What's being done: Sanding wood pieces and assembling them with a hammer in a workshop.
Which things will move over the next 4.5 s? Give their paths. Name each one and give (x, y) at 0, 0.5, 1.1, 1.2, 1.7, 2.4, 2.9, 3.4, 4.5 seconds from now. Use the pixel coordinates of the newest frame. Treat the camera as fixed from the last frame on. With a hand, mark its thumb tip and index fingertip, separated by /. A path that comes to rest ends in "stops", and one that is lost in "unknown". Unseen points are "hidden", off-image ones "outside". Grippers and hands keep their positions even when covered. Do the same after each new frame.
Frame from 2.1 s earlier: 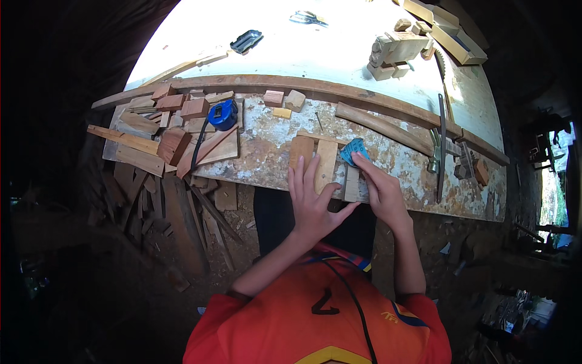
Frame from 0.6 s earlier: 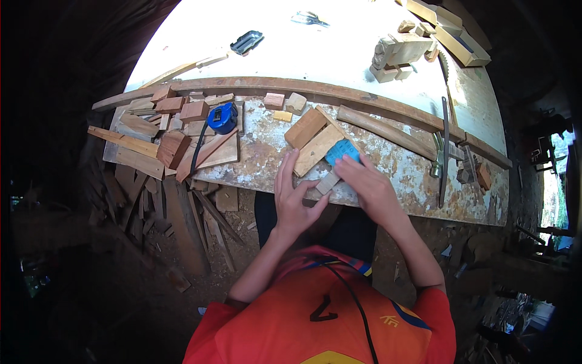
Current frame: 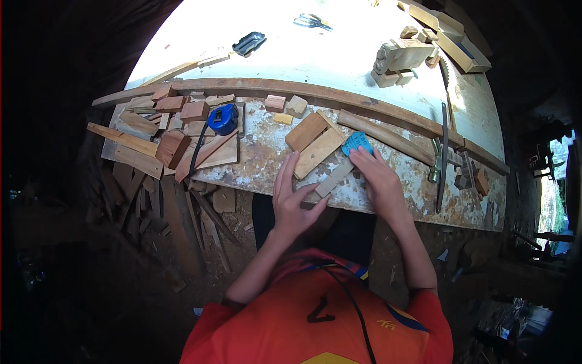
blue sandpaper: (357, 145) (339, 163) (347, 164) (338, 172) (349, 159) (374, 168) (389, 175) (392, 179) (392, 179)
claw hammer with wooden handle: (401, 143) (401, 143) (401, 143) (401, 143) (401, 143) (401, 143) (401, 143) (401, 143) (454, 156)
left hand: (324, 199)/(316, 190) (323, 198)/(315, 188) (325, 199)/(316, 188) (325, 198)/(317, 187) (326, 198)/(317, 188) (325, 197)/(316, 187) (322, 199)/(316, 173) (331, 188)/(324, 176) (335, 187)/(326, 177)
right hand: (354, 188)/(342, 171) (352, 192)/(337, 176) (355, 188)/(343, 174) (354, 188)/(343, 174) (358, 183)/(346, 168) (386, 182)/(380, 168) (385, 185)/(394, 168) (436, 183)/(447, 173) (448, 157)/(457, 146)

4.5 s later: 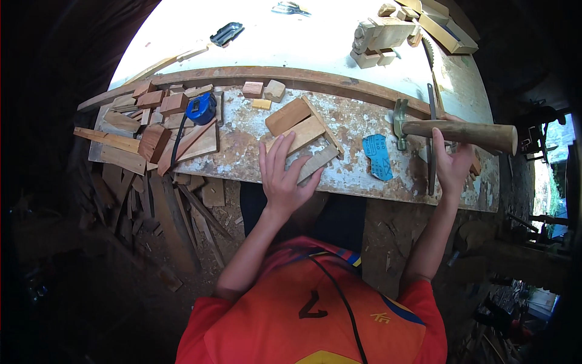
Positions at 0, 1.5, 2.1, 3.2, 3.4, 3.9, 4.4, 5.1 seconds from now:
claw hammer with wooden handle: (441, 130) (401, 184) (386, 195) (366, 185) (381, 178) (408, 172) (410, 169) (369, 183)
right hand: (435, 132)/(444, 121) (385, 229)/(414, 185) (373, 217)/(375, 201) (371, 203)/(372, 177) (380, 201)/(383, 170) (396, 202)/(402, 168) (398, 198)/(398, 169) (368, 192)/(370, 171)

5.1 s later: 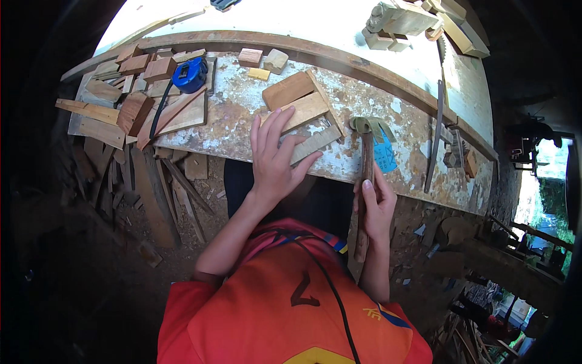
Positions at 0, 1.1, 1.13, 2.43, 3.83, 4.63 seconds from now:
wooden assembly of three blocks on a strip: (303, 113) (270, 111) (270, 112) (287, 134) (275, 125) (268, 131)
claw hammer with wooden handle: (366, 171) (364, 166) (364, 166) (331, 164) (327, 154) (324, 164)
left hand: (317, 154)/(302, 142) (236, 111)/(239, 123) (237, 112)/(240, 125) (257, 133)/(231, 142) (239, 124)/(239, 104) (236, 118)/(231, 123)
right hand: (365, 181)/(369, 158) (359, 174)/(363, 152) (359, 174)/(362, 152) (326, 182)/(331, 150) (321, 168)/(331, 136) (318, 176)/(327, 144)

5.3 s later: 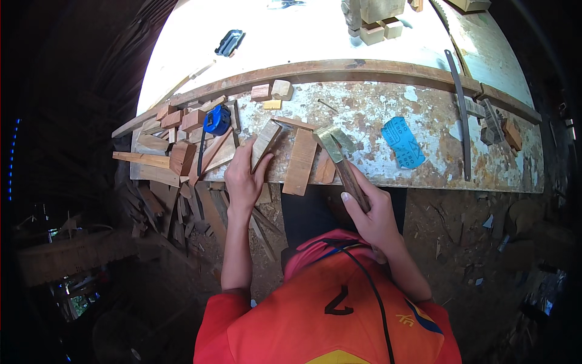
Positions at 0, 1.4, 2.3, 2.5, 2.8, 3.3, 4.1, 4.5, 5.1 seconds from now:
wooden assembly of three blocks on a strip: (300, 157) (306, 128) (315, 121) (316, 124) (317, 125) (321, 117) (359, 106) (338, 102) (334, 100)
claw hammer with wooden handle: (349, 178) (375, 176) (431, 183) (396, 184) (409, 183) (392, 184) (387, 190) (383, 188) (399, 169)
left hand: (269, 155)/(255, 136) (308, 146)/(291, 121) (338, 164)/(324, 150) (338, 166)/(323, 153) (340, 167)/(324, 154) (352, 163)/(339, 150) (363, 125)/(358, 125) (303, 99)/(320, 111) (297, 97)/(315, 104)
right hand: (345, 195)/(349, 161) (368, 201)/(373, 165) (409, 221)/(414, 176) (394, 203)/(398, 171) (399, 212)/(404, 173) (390, 206)/(394, 173) (384, 201)/(384, 176) (381, 202)/(384, 174) (391, 194)/(396, 156)

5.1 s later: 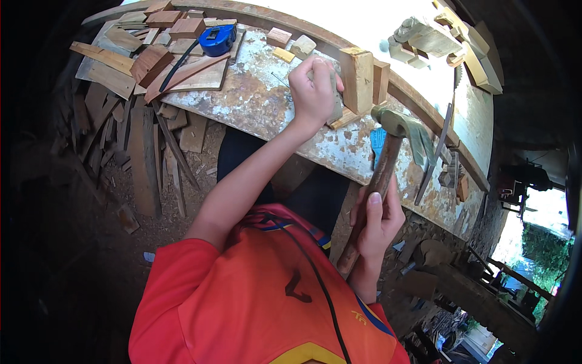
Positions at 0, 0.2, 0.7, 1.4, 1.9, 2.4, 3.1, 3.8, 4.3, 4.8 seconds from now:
wooden assembly of three blocks on a strip: (356, 85) (358, 83) (369, 91) (377, 97) (374, 96) (372, 99) (382, 103) (379, 109) (375, 103) (363, 96)
claw hammer with wooden handle: (385, 172) (359, 166) (386, 167) (371, 177) (399, 179) (428, 191) (418, 186) (387, 191) (434, 200) (405, 181)
left hand: (325, 62)/(335, 77) (324, 62)/(334, 77) (339, 69)/(351, 81) (345, 70)/(356, 84) (347, 69)/(357, 82) (348, 66)/(356, 82) (358, 69)/(361, 83) (352, 67)/(357, 83) (350, 64)/(357, 82) (338, 66)/(347, 82)
right hand: (370, 190)/(384, 159) (356, 180)/(364, 154) (378, 188)/(387, 159) (370, 190)/(376, 164) (390, 202)/(400, 170) (406, 214)/(412, 177) (409, 215)/(413, 180) (382, 205)/(384, 179) (414, 214)/(416, 180) (394, 186)/(410, 169)

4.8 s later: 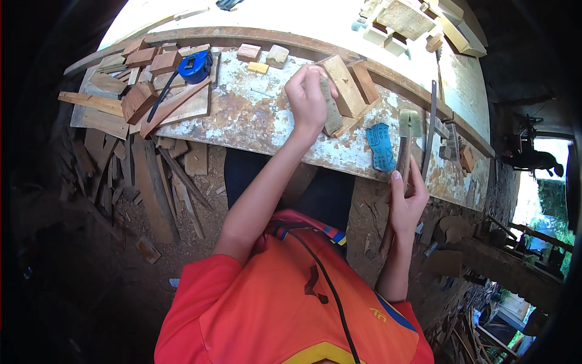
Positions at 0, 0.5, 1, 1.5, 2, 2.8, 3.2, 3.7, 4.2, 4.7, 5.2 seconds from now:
wooden assembly of three blocks on a strip: (344, 91) (309, 79) (346, 106) (356, 128) (361, 120) (362, 119) (351, 127) (337, 137) (336, 148) (337, 162) (332, 180)
claw hammer with wooden handle: (404, 166) (390, 138) (390, 160) stops
left hand: (314, 68)/(326, 81) (291, 103)/(302, 100) (360, 167)/(350, 151) (319, 164)/(319, 128) (325, 154)/(322, 117) (319, 145)/(319, 117) (320, 111)/(330, 117) (306, 133)/(304, 104) (298, 136)/(303, 115) (307, 149)/(311, 126) (311, 170)/(314, 139)
right hand: (395, 172)/(408, 152) (382, 158)/(397, 143) (319, 163)/(328, 136) (323, 159)/(337, 144) (336, 147)/(351, 142) (341, 143)/(359, 128) (327, 171)/(342, 153) (378, 177)/(361, 151) (359, 158)/(358, 140) (390, 160)/(372, 139) (358, 155)/(353, 137)

